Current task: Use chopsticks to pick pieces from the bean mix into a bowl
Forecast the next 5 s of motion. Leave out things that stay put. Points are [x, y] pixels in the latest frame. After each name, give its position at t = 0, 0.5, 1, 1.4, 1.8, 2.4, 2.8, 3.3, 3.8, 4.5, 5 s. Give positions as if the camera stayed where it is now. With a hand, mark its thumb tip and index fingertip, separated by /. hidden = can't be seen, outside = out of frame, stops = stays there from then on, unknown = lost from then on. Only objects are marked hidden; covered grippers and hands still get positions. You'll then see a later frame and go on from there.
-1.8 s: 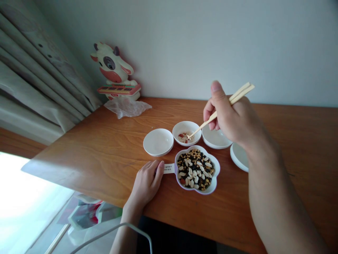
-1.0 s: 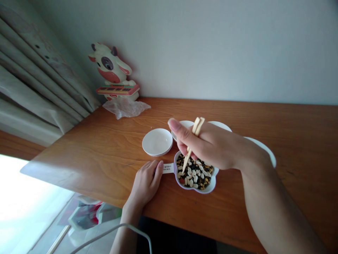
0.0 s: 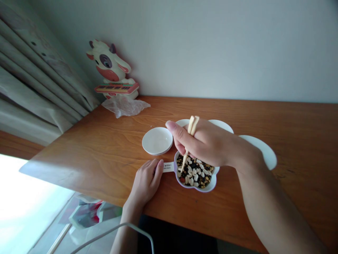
pair of wooden chopsticks: [188, 143] [219, 111] [214, 124] [186, 154] [181, 157] [186, 151] [180, 155] [180, 153] [202, 126] [215, 111] [194, 142]
left hand: [163, 164]/[160, 174] [163, 163]/[160, 174] [163, 163]/[160, 174] [163, 164]/[164, 171] [163, 164]/[165, 168] [163, 164]/[163, 172] [163, 164]/[164, 169] [163, 164]/[164, 170] [163, 164]/[160, 174] stops
right hand: [169, 127]/[187, 155] [208, 88]/[208, 123] [202, 101]/[202, 138] [171, 144]/[192, 169] [157, 145]/[189, 173] [169, 138]/[190, 167] [160, 136]/[189, 168] [162, 136]/[178, 161] [192, 100]/[195, 138] [209, 81]/[202, 122] [182, 127]/[190, 155]

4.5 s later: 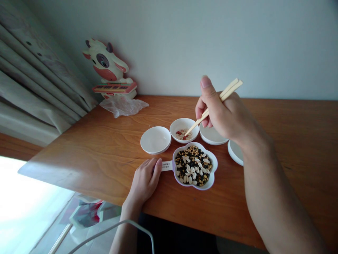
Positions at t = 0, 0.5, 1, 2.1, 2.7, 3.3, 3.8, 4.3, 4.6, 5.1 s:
pair of wooden chopsticks: [211, 109] [190, 140] [188, 149] [194, 130] [210, 109] [192, 137] [186, 146] [185, 145] [193, 136] [215, 110]
right hand: [204, 79]/[199, 120] [177, 125]/[187, 153] [172, 134]/[195, 163] [175, 110]/[189, 142] [200, 84]/[200, 120] [180, 117]/[195, 146] [167, 127]/[193, 156] [168, 127]/[189, 152] [176, 117]/[190, 145] [208, 83]/[205, 121]

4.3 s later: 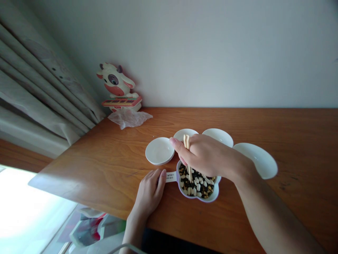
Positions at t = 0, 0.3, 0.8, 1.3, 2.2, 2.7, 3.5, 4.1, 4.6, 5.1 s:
pair of wooden chopsticks: [189, 157] [196, 149] [214, 125] [213, 126] [193, 159] [191, 157] [189, 158] [199, 137] [211, 124] [194, 149]
right hand: [173, 140]/[192, 164] [180, 132]/[193, 157] [206, 104]/[206, 134] [204, 106]/[206, 136] [178, 140]/[199, 165] [177, 141]/[193, 162] [177, 148]/[189, 166] [186, 117]/[194, 148] [201, 102]/[197, 131] [182, 135]/[194, 160]

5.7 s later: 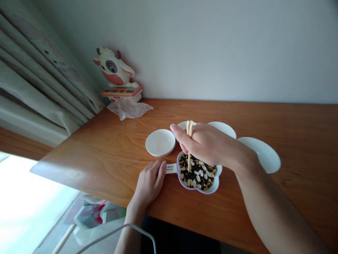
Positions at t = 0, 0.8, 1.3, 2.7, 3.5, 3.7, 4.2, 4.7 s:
pair of wooden chopsticks: [190, 145] [216, 115] [216, 116] [187, 152] [185, 156] [188, 154] [184, 156] [189, 151]
right hand: [173, 127]/[190, 150] [209, 89]/[205, 126] [208, 91]/[206, 127] [175, 137]/[173, 135] [174, 137]/[181, 152] [177, 138]/[181, 149] [174, 147]/[167, 139] [172, 133]/[186, 157]

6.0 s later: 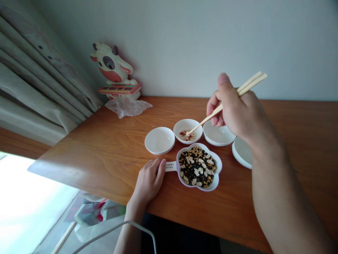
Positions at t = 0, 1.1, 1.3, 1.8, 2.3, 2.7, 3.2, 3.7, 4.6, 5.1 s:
pair of wooden chopsticks: [225, 105] [184, 151] [183, 153] [194, 137] [220, 107] [219, 110] [189, 142] [185, 145] [185, 143] [187, 143]
right hand: [222, 75]/[209, 116] [167, 130]/[187, 163] [166, 135]/[185, 164] [181, 112]/[191, 146] [216, 79]/[207, 117] [211, 83]/[207, 121] [173, 129]/[188, 154] [166, 130]/[188, 157] [168, 127]/[190, 154] [170, 124]/[186, 151]

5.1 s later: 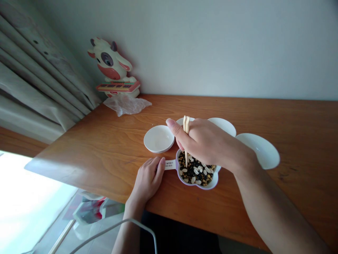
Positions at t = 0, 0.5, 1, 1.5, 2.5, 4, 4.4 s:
pair of wooden chopsticks: [186, 141] [181, 153] [179, 152] [188, 142] [180, 146] [178, 154] [181, 150]
right hand: [169, 122]/[185, 149] [164, 141]/[190, 166] [161, 147]/[185, 167] [170, 127]/[186, 152] [163, 133]/[183, 156] [156, 147]/[183, 169] [162, 136]/[184, 160]

